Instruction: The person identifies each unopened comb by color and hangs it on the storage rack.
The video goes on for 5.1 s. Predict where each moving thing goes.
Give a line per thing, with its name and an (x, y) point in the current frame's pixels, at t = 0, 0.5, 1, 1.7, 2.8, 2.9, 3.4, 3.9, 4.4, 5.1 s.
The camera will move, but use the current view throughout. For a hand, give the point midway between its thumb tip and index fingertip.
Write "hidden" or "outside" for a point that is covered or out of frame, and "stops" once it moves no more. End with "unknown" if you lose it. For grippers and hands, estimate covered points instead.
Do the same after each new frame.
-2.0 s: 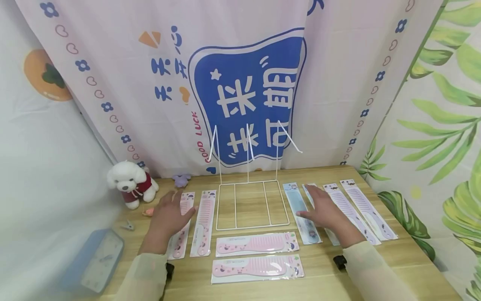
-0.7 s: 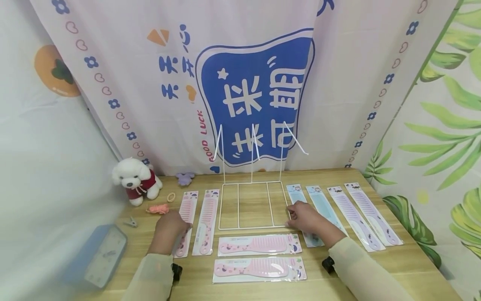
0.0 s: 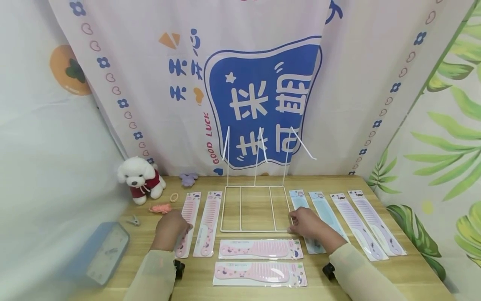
pink packaged comb: (188, 224) (188, 224) (185, 218) (191, 190) (208, 191) (211, 188) (218, 165) (224, 161) (227, 159) (229, 156)
left hand: (180, 227) (179, 227) (170, 218) (177, 196) (192, 195) (193, 191) (201, 172) (208, 170) (213, 170) (215, 168)

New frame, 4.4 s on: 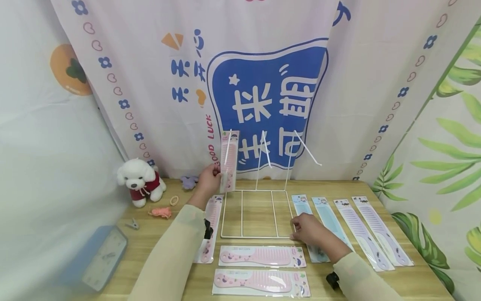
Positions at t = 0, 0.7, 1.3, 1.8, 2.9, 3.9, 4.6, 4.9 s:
pink packaged comb: (211, 228) (211, 228) (209, 228) (200, 227) (194, 202) (212, 195) (215, 180) (220, 171)
left hand: (214, 173) (216, 171) (202, 208) (187, 223) (184, 202) (198, 197) (202, 181) (206, 173)

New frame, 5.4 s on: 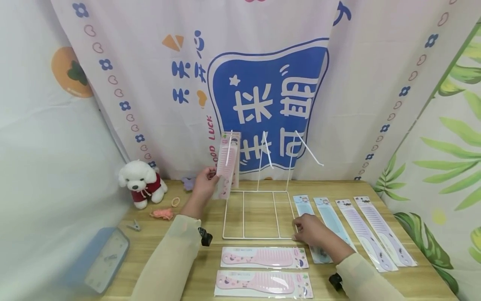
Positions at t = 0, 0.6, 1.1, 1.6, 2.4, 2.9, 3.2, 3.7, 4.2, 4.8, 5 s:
pink packaged comb: (226, 166) (230, 162) (234, 160) (234, 160) (234, 160) (234, 160) (234, 160) (234, 160) (234, 160) hidden hidden
pink packaged comb: (263, 283) (263, 283) (263, 283) (263, 284) (263, 285) (262, 270) (244, 224) (227, 206) (225, 204) (228, 184) (228, 181)
left hand: (213, 173) (216, 173) (222, 196) (247, 281) (247, 283) (243, 264) (229, 232) (216, 215) (214, 213) (214, 192) (215, 187)

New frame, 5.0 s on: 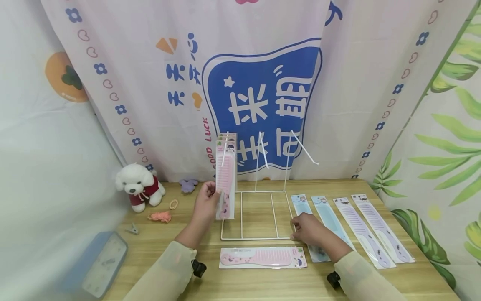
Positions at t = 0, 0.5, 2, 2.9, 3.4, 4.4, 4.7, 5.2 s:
pink packaged comb: (225, 182) (225, 174) (227, 166) stops
pink packaged comb: (263, 258) (263, 258) (263, 258) (263, 258) (263, 261) (259, 275) (256, 268) (244, 219)
left hand: (213, 188) (213, 183) (246, 237) (249, 262) (250, 265) (243, 272) (241, 264) (224, 223)

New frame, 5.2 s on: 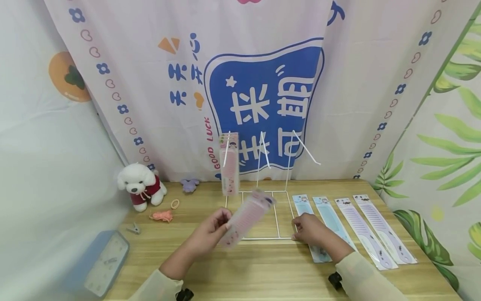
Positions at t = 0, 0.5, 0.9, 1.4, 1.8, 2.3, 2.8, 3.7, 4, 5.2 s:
pink packaged comb: (245, 219) (224, 200) (224, 201) (227, 188) (228, 181) (229, 172) stops
left hand: (225, 223) (212, 208) (211, 209) (213, 196) (216, 188) (217, 184) (213, 187) (222, 226) stops
right hand: (286, 234) (285, 232) (285, 231) (285, 232) (286, 234) (286, 233) (285, 231) (286, 234) (287, 234) (307, 225)

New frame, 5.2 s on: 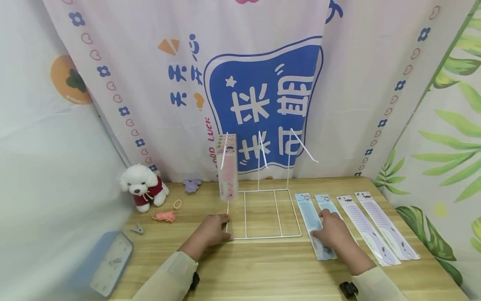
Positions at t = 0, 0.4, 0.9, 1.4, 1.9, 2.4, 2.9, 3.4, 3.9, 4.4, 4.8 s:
blue packaged comb: (313, 224) (314, 225) (313, 224) (318, 215) (331, 196) (346, 188) (308, 203) (288, 204) (277, 190) (267, 172) (263, 169)
right hand: (309, 224) (312, 230) (313, 229) (317, 215) (326, 203) (326, 204) (291, 219) (279, 218) (272, 202) (264, 184) (261, 182)

